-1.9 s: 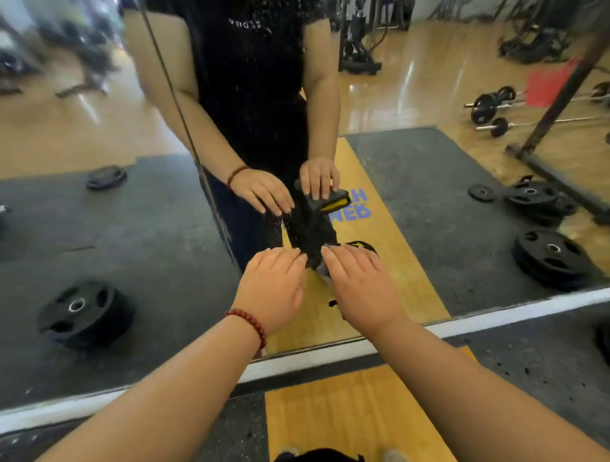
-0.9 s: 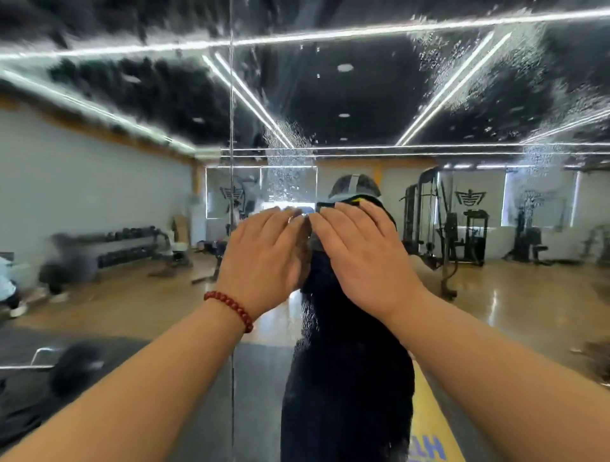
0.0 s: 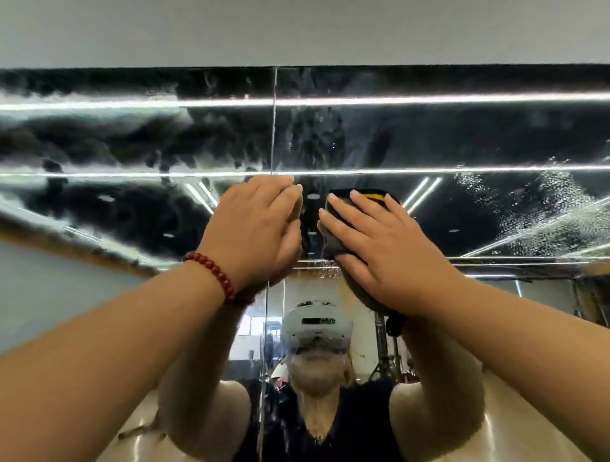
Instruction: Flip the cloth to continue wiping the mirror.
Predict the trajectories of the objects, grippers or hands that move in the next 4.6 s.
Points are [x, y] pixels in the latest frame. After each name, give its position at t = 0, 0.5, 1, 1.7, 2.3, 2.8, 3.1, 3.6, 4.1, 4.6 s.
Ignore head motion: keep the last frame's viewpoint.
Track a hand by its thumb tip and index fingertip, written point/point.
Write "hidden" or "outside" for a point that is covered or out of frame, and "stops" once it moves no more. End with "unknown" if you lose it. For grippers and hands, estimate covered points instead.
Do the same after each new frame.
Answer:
dark gray cloth with yellow stripe: [355, 224] [345, 141] [343, 122] [326, 112] [324, 120] [314, 151] [319, 108] [317, 116] [332, 140] [328, 192]
left hand: [294, 225]/[289, 199] [299, 154]/[290, 120] [296, 130]/[290, 96] [275, 115]/[277, 72] [263, 104]/[271, 73] [255, 114]/[269, 79] [256, 115]/[271, 78] [255, 116]/[271, 82] [258, 127]/[275, 95] [261, 153]/[279, 117]
right hand: [337, 250]/[320, 206] [325, 131]/[322, 110] [317, 113]/[307, 90] [296, 93]/[284, 83] [296, 99]/[282, 88] [291, 140]/[270, 132] [290, 90]/[279, 70] [286, 100]/[275, 70] [302, 113]/[293, 89] [297, 167]/[281, 138]

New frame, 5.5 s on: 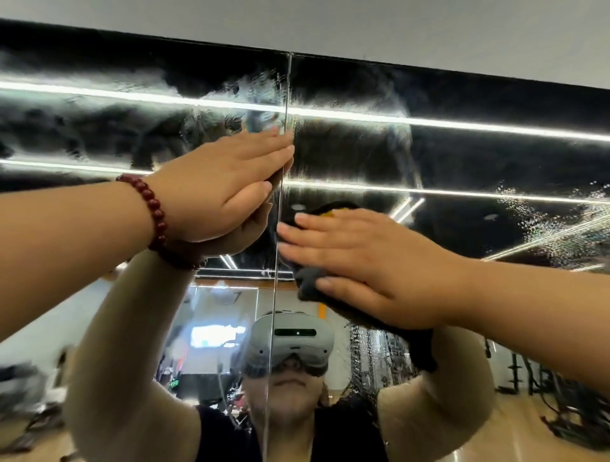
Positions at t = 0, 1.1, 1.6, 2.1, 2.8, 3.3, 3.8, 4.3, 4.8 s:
dark gray cloth with yellow stripe: [343, 271] [355, 327] [354, 402] [352, 446] [365, 444] outside outside [457, 328] [428, 137]
left hand: [269, 183]/[292, 146] [273, 251]/[292, 198] [265, 298]/[286, 235] [265, 330]/[285, 259] [262, 404]/[282, 317] outside/[280, 367] outside/[279, 384] [336, 283]/[333, 221] [358, 134]/[349, 90]
right hand: [317, 272]/[280, 236] [331, 342]/[290, 303] [332, 455]/[280, 404] outside/[280, 423] [334, 436]/[297, 367] outside outside [458, 275]/[435, 249] [417, 93]/[400, 74]

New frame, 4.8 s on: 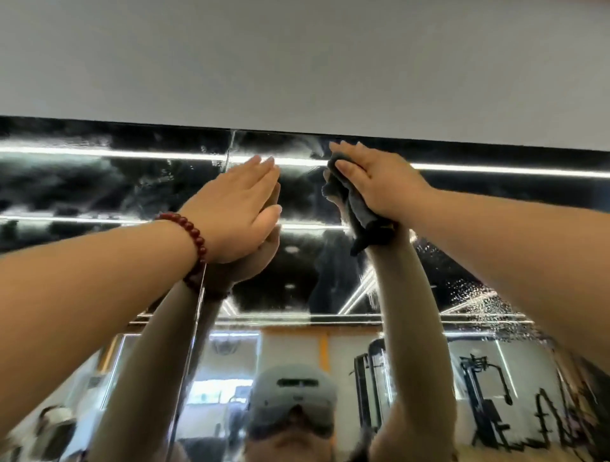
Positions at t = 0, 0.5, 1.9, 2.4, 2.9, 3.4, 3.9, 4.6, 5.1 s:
dark gray cloth with yellow stripe: [358, 198] [349, 166] [351, 230] [329, 269] [328, 299] [330, 344] [331, 380] [400, 377] [437, 202]
left hand: [281, 202]/[278, 161] [297, 163]/[298, 132] [278, 197]/[292, 159] [268, 213]/[283, 170] [271, 252]/[283, 200] [256, 292]/[264, 242] [252, 310]/[265, 253] [310, 280]/[317, 232] [354, 217]/[352, 171]
right hand: [339, 162]/[327, 144] [322, 157]/[310, 131] [330, 201]/[308, 174] [305, 269]/[274, 237] [305, 301]/[277, 260] [304, 349]/[275, 302] [303, 388]/[270, 341] [386, 391]/[342, 356] [425, 168]/[415, 147]

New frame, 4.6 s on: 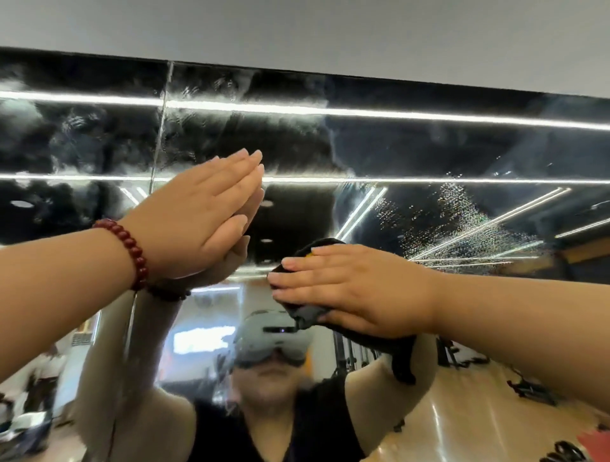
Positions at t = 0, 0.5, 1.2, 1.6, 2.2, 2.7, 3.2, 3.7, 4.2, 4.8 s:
dark gray cloth with yellow stripe: [326, 293] [378, 143] [348, 151] [350, 119] [343, 136] [366, 160] [371, 202] [370, 263] [363, 305] [364, 290]
left hand: [246, 215]/[257, 171] [289, 154]/[293, 109] [290, 122]/[292, 81] [288, 121]/[293, 80] [288, 142]/[295, 97] [310, 177]/[312, 120] [312, 225]/[315, 168] [307, 239]/[308, 190] [295, 266]/[296, 212] [299, 265]/[294, 212]
right hand: [312, 304]/[279, 280] [366, 107]/[359, 86] [327, 135]/[302, 110] [328, 93]/[310, 72] [317, 110]/[298, 87] [342, 131]/[329, 101] [348, 185]/[327, 150] [347, 257]/[318, 220] [348, 317]/[311, 285] [349, 312]/[312, 281]

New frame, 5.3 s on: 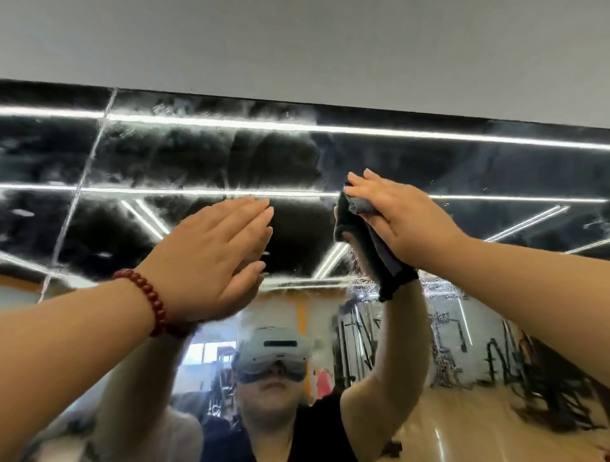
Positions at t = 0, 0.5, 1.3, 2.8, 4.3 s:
dark gray cloth with yellow stripe: [374, 229] [352, 149] [339, 149] [355, 207] [366, 157]
left hand: [260, 261]/[258, 214] [303, 191]/[294, 143] [289, 189]/[289, 143] [288, 236]/[286, 183] [396, 176]/[375, 140]
right hand: [364, 209]/[346, 188] [339, 120]/[331, 99] [316, 125]/[302, 100] [331, 188]/[315, 161] [415, 173]/[405, 156]

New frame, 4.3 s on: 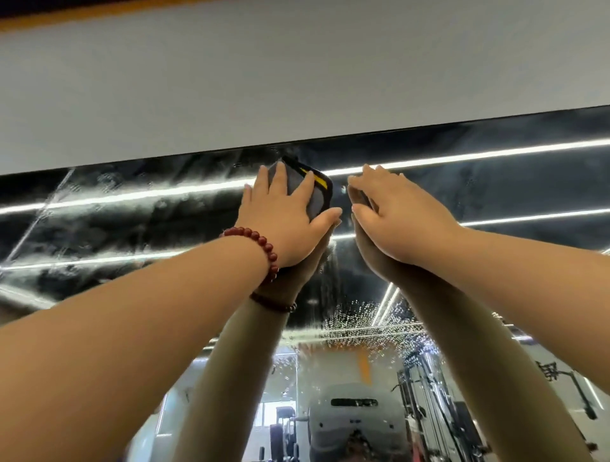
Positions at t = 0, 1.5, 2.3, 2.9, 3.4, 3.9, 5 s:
dark gray cloth with yellow stripe: [297, 191] [333, 193] [370, 276] [317, 158] [347, 153] [375, 170] [437, 258]
left hand: [332, 207]/[309, 170] [345, 207]/[357, 177] [378, 309]/[406, 266] [327, 157]/[327, 139] [358, 155]/[364, 136] [387, 180]/[393, 153] [452, 283]/[456, 243]
right hand: [354, 200]/[346, 182] [411, 195]/[399, 165] [410, 205]/[396, 172] [408, 204]/[391, 171] [450, 198]/[434, 182] [475, 222]/[460, 176] [511, 253]/[485, 208]

